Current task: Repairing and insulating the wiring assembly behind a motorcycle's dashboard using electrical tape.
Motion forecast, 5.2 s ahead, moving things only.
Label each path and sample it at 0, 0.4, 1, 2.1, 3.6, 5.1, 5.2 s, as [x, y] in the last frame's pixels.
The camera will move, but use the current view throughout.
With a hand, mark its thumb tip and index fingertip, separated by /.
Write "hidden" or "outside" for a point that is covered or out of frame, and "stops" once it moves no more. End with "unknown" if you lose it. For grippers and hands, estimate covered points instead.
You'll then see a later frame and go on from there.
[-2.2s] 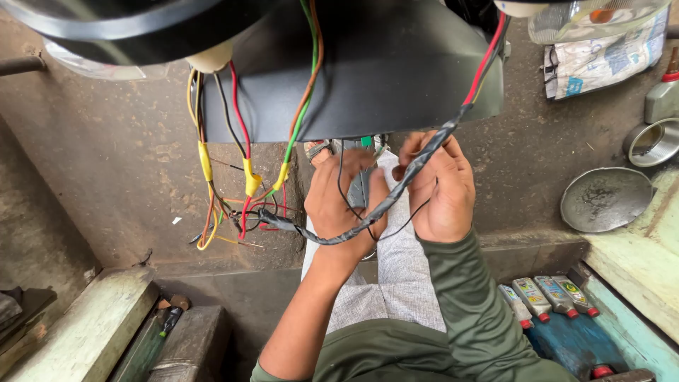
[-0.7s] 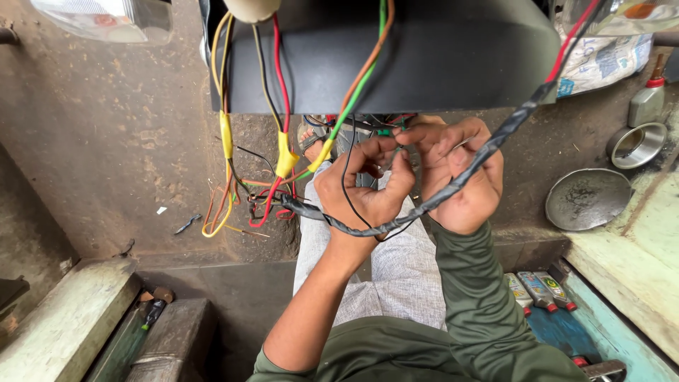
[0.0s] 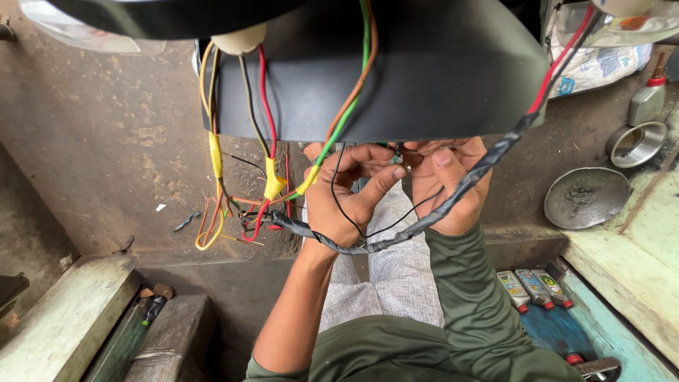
thin black wire: [366, 237] [375, 233] [403, 219] [361, 247] [327, 262] [337, 255] [332, 251]
green wires with clear-sleeved connectors: [398, 156] [403, 160] [404, 128] hidden hidden hidden hidden
left hand: [399, 173]/[390, 155] [415, 174]/[385, 166] [423, 108]/[389, 94] [388, 149]/[388, 109] [360, 117]/[309, 75] [325, 132]/[332, 119] [315, 122]/[325, 110]
right hand: [442, 153]/[434, 137] [438, 156]/[433, 148] [438, 140]/[434, 132] [445, 160]/[433, 157] [433, 183]/[418, 183] [433, 192]/[419, 197] [431, 193]/[417, 198]

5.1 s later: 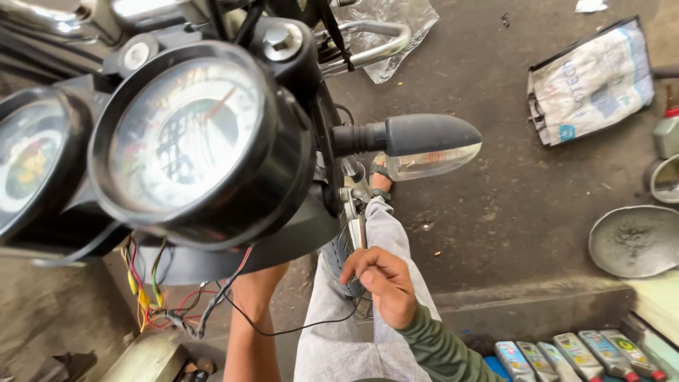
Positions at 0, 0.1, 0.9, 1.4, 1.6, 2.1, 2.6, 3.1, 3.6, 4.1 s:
thin black wire: [286, 332] [282, 328] [252, 313] [276, 289] [297, 288] [295, 292] [297, 297] [306, 296] [304, 301] [284, 315]
green wires with clear-sleeved connectors: hidden hidden hidden hidden hidden hidden [299, 209] [302, 229] [314, 223] [311, 227]
left hand: [284, 229]/[288, 219] [275, 223]/[282, 214] [286, 195]/[278, 199] [280, 179]/[278, 174] [274, 184]/[273, 175] [268, 223]/[253, 210] [308, 220]/[287, 214] [306, 237]/[295, 226] [308, 228]/[305, 222] [301, 221]/[312, 217]
right hand: [368, 274]/[361, 278] [366, 275]/[359, 279] [352, 246]/[351, 247] [344, 197]/[338, 195] [370, 197]/[356, 197] [359, 213]/[352, 206] [349, 228]/[351, 224] [342, 230]/[341, 226] [329, 237]/[329, 230] [316, 257]/[319, 251]

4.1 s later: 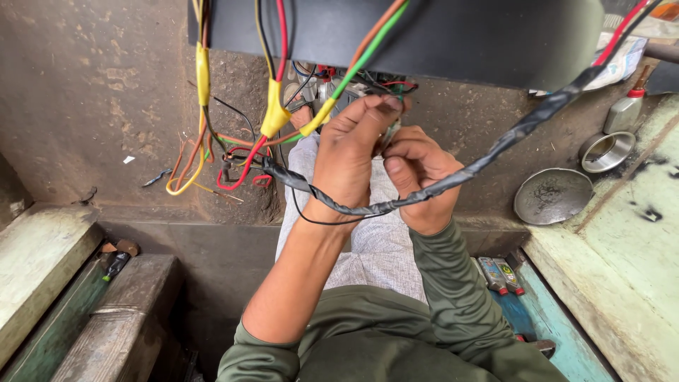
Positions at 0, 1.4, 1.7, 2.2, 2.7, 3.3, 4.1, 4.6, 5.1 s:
thin black wire: [334, 224] [372, 189] [389, 188] [382, 198] [349, 208] [344, 213] [350, 204] [346, 227] [355, 220]
green wires with clear-sleeved connectors: [395, 119] [392, 72] [398, 70] [388, 69] [380, 72] [390, 98] [396, 103] [384, 98] [386, 100]
left hand: [388, 107]/[400, 105] [393, 88]/[395, 89] [390, 96]/[389, 87] [392, 89]/[401, 73] [379, 79]/[393, 85] [393, 114]/[380, 117] [382, 123]/[390, 121] [393, 102]/[370, 96] [397, 108]/[379, 106]
right hand: [390, 159]/[389, 153] [566, 128]/[562, 97] [605, 118]/[624, 113] [494, 133]/[493, 119] [428, 136]/[423, 127] [408, 139]/[401, 132] [435, 92]/[418, 101] [423, 86]/[414, 83] [418, 92]/[406, 92]

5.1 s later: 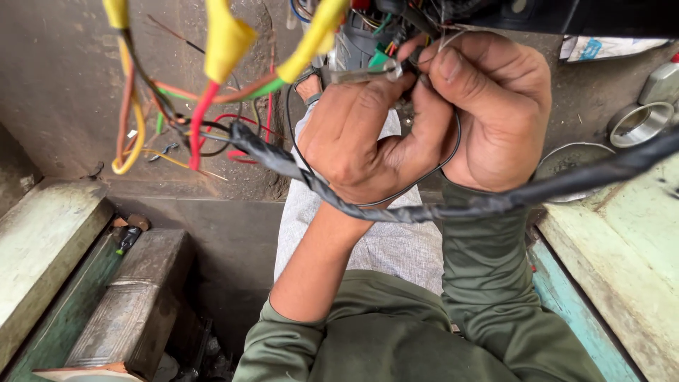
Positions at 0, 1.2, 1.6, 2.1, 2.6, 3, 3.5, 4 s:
thin black wire: [371, 204] [350, 219] [373, 216] [374, 209] [365, 205] [353, 189] [348, 201] [350, 182]
green wires with clear-sleeved connectors: [412, 66] [416, 78] [421, 81] [430, 78] [446, 74] [451, 65] [467, 42] hidden
left hand: [424, 76]/[404, 73] [407, 100]/[400, 91] [419, 102]/[412, 94] [427, 105]/[420, 89] [426, 111]/[433, 91] [408, 100]/[437, 67] [443, 104]/[480, 72] [490, 76]/[543, 40]
right hand: [451, 57]/[436, 57] [448, 83]/[453, 80] [431, 79]/[432, 83] [440, 82]/[434, 81] [454, 74]/[458, 81] [460, 76]/[448, 70] [445, 91]/[450, 72] [463, 86]/[456, 67]

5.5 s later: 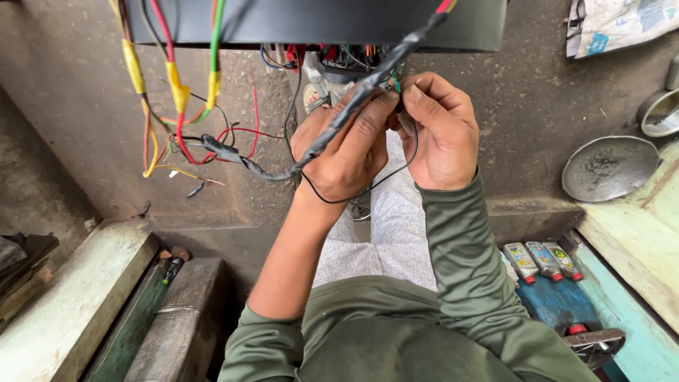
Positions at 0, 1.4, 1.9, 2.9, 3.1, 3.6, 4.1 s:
thin black wire: [337, 202] [362, 213] [366, 203] [358, 199] [362, 194] [398, 242] [358, 216]
green wires with clear-sleeved connectors: [397, 87] [392, 100] [396, 100] [396, 98] [408, 99] [411, 98] [410, 91]
left hand: [375, 105]/[389, 88] [384, 125]/[378, 99] [388, 131]/[389, 100] [385, 107]/[389, 110] [389, 111]/[392, 116] [388, 163]/[381, 148] [372, 117]/[389, 78]
right hand: [418, 89]/[409, 94] [411, 107]/[407, 99] [409, 101]/[399, 94] [404, 100]/[386, 88] [417, 95]/[394, 83] [418, 97]/[404, 91] [426, 98]/[406, 84]

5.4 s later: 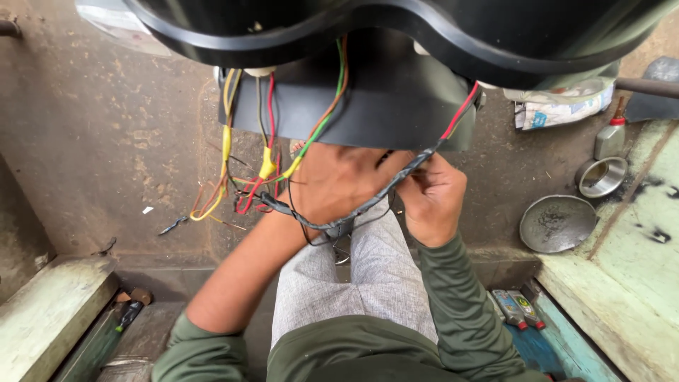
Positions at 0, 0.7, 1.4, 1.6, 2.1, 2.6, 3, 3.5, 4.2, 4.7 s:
thin black wire: [324, 242] [338, 245] [348, 234] [342, 252] [361, 249] [363, 252] [361, 252] [360, 243] [355, 218] [354, 218]
green wires with clear-sleeved connectors: hidden [391, 143] [402, 145] [414, 150] [411, 148] [415, 148] [419, 148] [414, 147] [412, 144] [412, 140]
left hand: [392, 164]/[418, 132] [383, 163]/[380, 144] [382, 157]/[375, 142] [358, 175]/[361, 160] [405, 167]/[387, 153] [406, 168]/[392, 158] [370, 169]/[365, 168] [395, 173]/[398, 140] [401, 146]/[399, 135] [400, 148]/[399, 136]
right hand: [396, 171]/[398, 156] [406, 146]/[399, 138] [413, 143]/[412, 136] [422, 144]/[420, 134] [421, 146]/[416, 134] [425, 141]/[411, 130] [430, 140]/[418, 136] [425, 146]/[420, 135] [421, 142]/[419, 134] [416, 145]/[422, 136]

